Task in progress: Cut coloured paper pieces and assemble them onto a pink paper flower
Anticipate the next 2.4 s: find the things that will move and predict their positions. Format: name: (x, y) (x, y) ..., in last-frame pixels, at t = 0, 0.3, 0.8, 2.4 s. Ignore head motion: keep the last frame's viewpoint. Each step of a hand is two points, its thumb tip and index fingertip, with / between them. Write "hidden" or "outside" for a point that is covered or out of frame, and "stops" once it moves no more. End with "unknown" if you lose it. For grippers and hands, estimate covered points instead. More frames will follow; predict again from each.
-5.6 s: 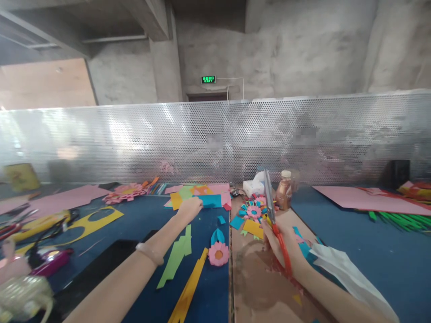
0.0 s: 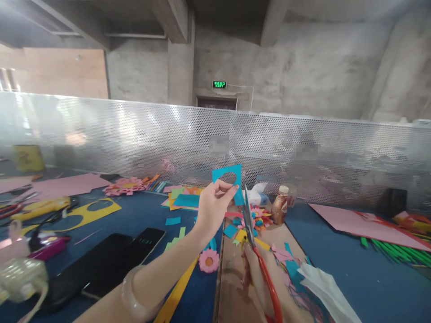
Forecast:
right hand: (247, 242)/(242, 242) (243, 244)/(241, 257) (247, 240)/(242, 252) (241, 246)/(241, 250)

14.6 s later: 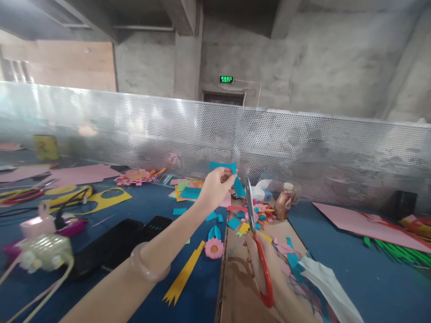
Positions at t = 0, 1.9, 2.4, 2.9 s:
blue paper with round cut-out: (230, 175) (234, 164) (241, 170) (242, 171)
left hand: (237, 176)/(235, 176) (241, 176)/(230, 185) (245, 181)/(234, 191) (245, 181)/(234, 191)

